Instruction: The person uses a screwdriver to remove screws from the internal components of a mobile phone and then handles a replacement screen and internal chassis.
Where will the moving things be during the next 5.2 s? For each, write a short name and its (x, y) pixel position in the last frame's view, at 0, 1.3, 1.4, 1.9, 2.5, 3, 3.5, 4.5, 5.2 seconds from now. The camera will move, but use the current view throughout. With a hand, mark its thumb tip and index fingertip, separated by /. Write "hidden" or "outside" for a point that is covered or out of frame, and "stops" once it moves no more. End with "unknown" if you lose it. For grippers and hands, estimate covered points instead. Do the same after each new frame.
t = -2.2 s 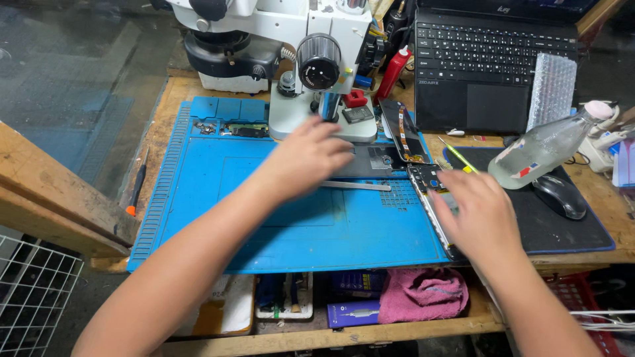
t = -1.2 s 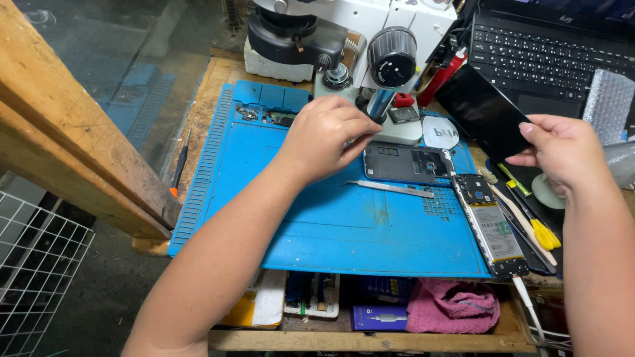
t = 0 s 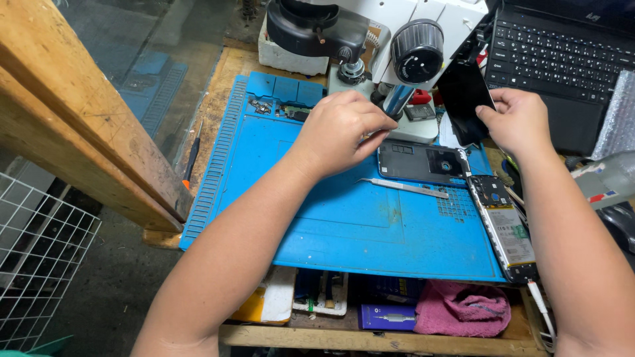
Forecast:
phone display screen: (465, 101) (502, 108) (503, 108) (500, 111) (507, 108) (507, 110) (502, 120) (517, 74) (487, 56)
right hand: (478, 109)/(481, 99) (500, 128)/(480, 127) (505, 129)/(477, 132) (503, 134)/(465, 136) (506, 129)/(471, 132) (512, 130)/(470, 133) (498, 143)/(463, 148) (520, 92)/(535, 61) (483, 67)/(491, 61)

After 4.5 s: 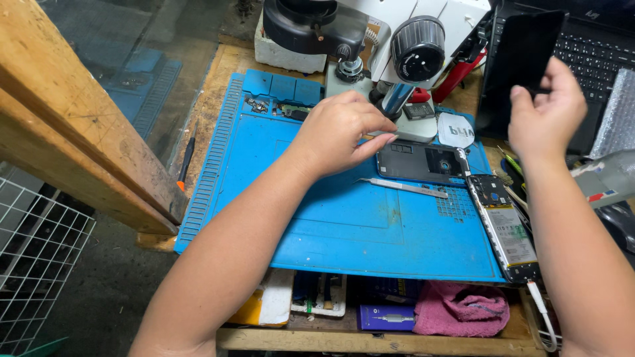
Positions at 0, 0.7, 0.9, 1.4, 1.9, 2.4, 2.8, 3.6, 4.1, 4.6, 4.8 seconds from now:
phone display screen: (518, 71) (487, 54) (479, 59) (477, 61) (486, 70) (481, 59) (476, 62) stops
black SIM tray: (401, 149) (401, 149) (401, 149) (401, 149) (401, 149) (401, 149) (401, 149) (407, 150) (415, 160) (436, 172) (436, 172)
left hand: (391, 139)/(391, 132) (389, 136)/(388, 130) (387, 136)/(387, 130) (386, 134)/(387, 128) (387, 135)/(388, 128) (384, 135)/(387, 128) (384, 135)/(386, 129) (383, 135)/(385, 128) (382, 135)/(384, 130) (379, 128)/(382, 120) (377, 127)/(380, 118)
right hand: (520, 91)/(535, 59) (482, 66)/(490, 60) (479, 70)/(483, 66) (480, 77)/(495, 66) (499, 76)/(534, 48) (503, 51)/(510, 46) (503, 66)/(533, 31) (423, 161)/(407, 150) (419, 168)/(413, 155) (449, 194)/(441, 182) (448, 194)/(440, 183)

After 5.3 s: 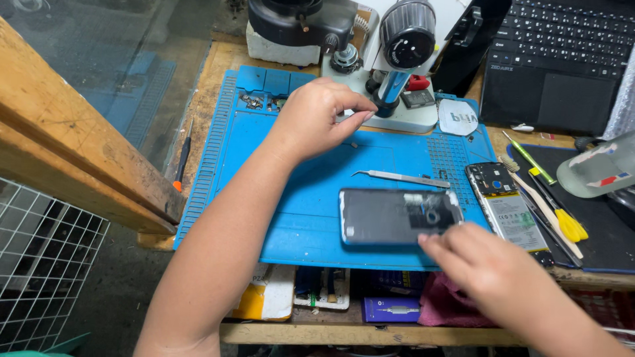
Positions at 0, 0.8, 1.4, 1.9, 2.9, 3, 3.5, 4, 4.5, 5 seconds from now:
black phone chassis frame: (400, 217) (380, 236) (388, 236) stops
white plastic pry card with lettering: (457, 117) (457, 117) (457, 117) (457, 117) (475, 103) (504, 90) (509, 115) (519, 96) (489, 103) (479, 101)
left hand: (368, 116)/(370, 110) (374, 136)/(379, 130) (376, 255)/(363, 223) (375, 272)/(370, 199) (367, 268)/(371, 194) stops
right hand: (450, 268)/(421, 236) (428, 246)/(408, 223) (412, 247)/(386, 223) (450, 181)/(440, 166) (486, 111)/(486, 98) (518, 94)/(523, 80) (523, 119)/(528, 93) (539, 104)/(542, 105) (497, 132)/(492, 128) (466, 114)/(446, 105)

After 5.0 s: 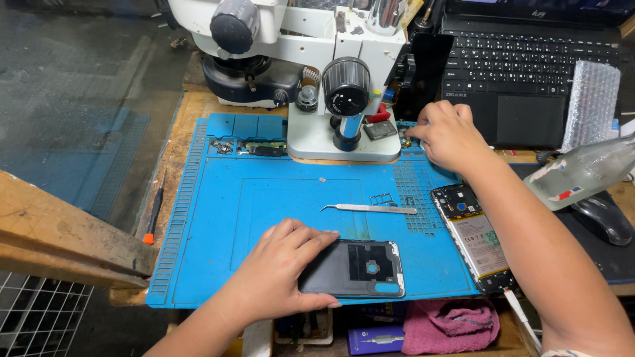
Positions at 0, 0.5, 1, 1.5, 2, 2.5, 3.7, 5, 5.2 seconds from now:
white plastic pry card with lettering: (434, 130) (428, 128) (426, 129) (434, 145) stops
left hand: (335, 307)/(333, 234) (333, 304)/(332, 233) (334, 304)/(332, 234) (335, 304)/(334, 232) (272, 218)/(284, 200) (258, 135)/(257, 129) (210, 124)/(214, 112) (218, 131)/(218, 132) (223, 131)/(222, 132)
right hand: (426, 142)/(406, 135) (426, 147)/(413, 141) (427, 145)/(399, 137) (440, 146)/(422, 131) (443, 259)/(423, 233) (412, 271)/(401, 253) (414, 269)/(409, 255) (409, 270)/(404, 255) (409, 272)/(403, 255)

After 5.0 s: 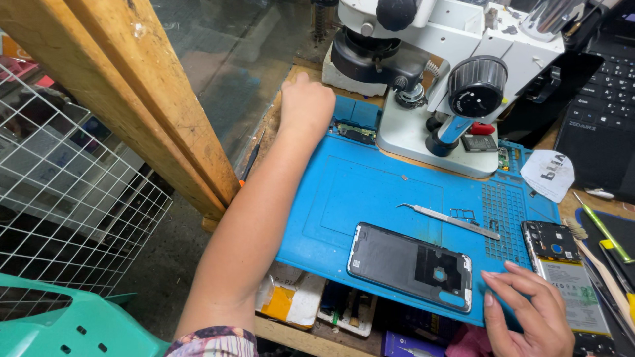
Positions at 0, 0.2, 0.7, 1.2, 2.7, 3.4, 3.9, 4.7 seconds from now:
left hand: (320, 105)/(319, 106) (325, 106)/(322, 107) (318, 113)/(314, 112) (321, 106)/(319, 108) (322, 115)/(321, 116) (317, 108)/(315, 113) (334, 111)/(331, 112) (374, 143)/(383, 141)

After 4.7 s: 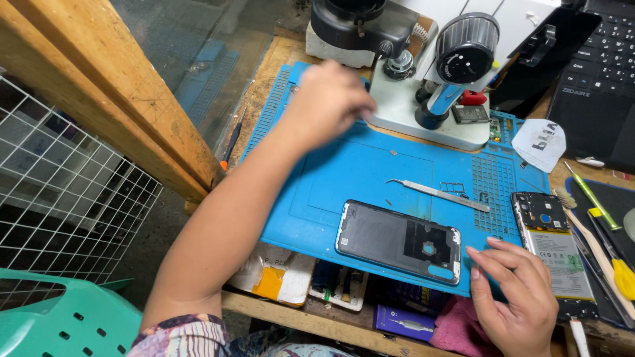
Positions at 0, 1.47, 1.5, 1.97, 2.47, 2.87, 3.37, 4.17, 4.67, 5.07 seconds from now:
small black speaker module: (345, 110) (345, 110) (345, 110) (345, 110) (345, 110) (345, 110) (345, 112) (350, 110) (342, 105) (339, 89)
left hand: (360, 114)/(369, 111) (302, 86)/(309, 90) (302, 87)/(310, 91) (301, 92)/(305, 94) (298, 69)/(300, 75) (316, 84)/(320, 85) (324, 93)/(324, 96) (342, 119)/(335, 103) (328, 107)/(327, 101) (330, 95)/(331, 86)

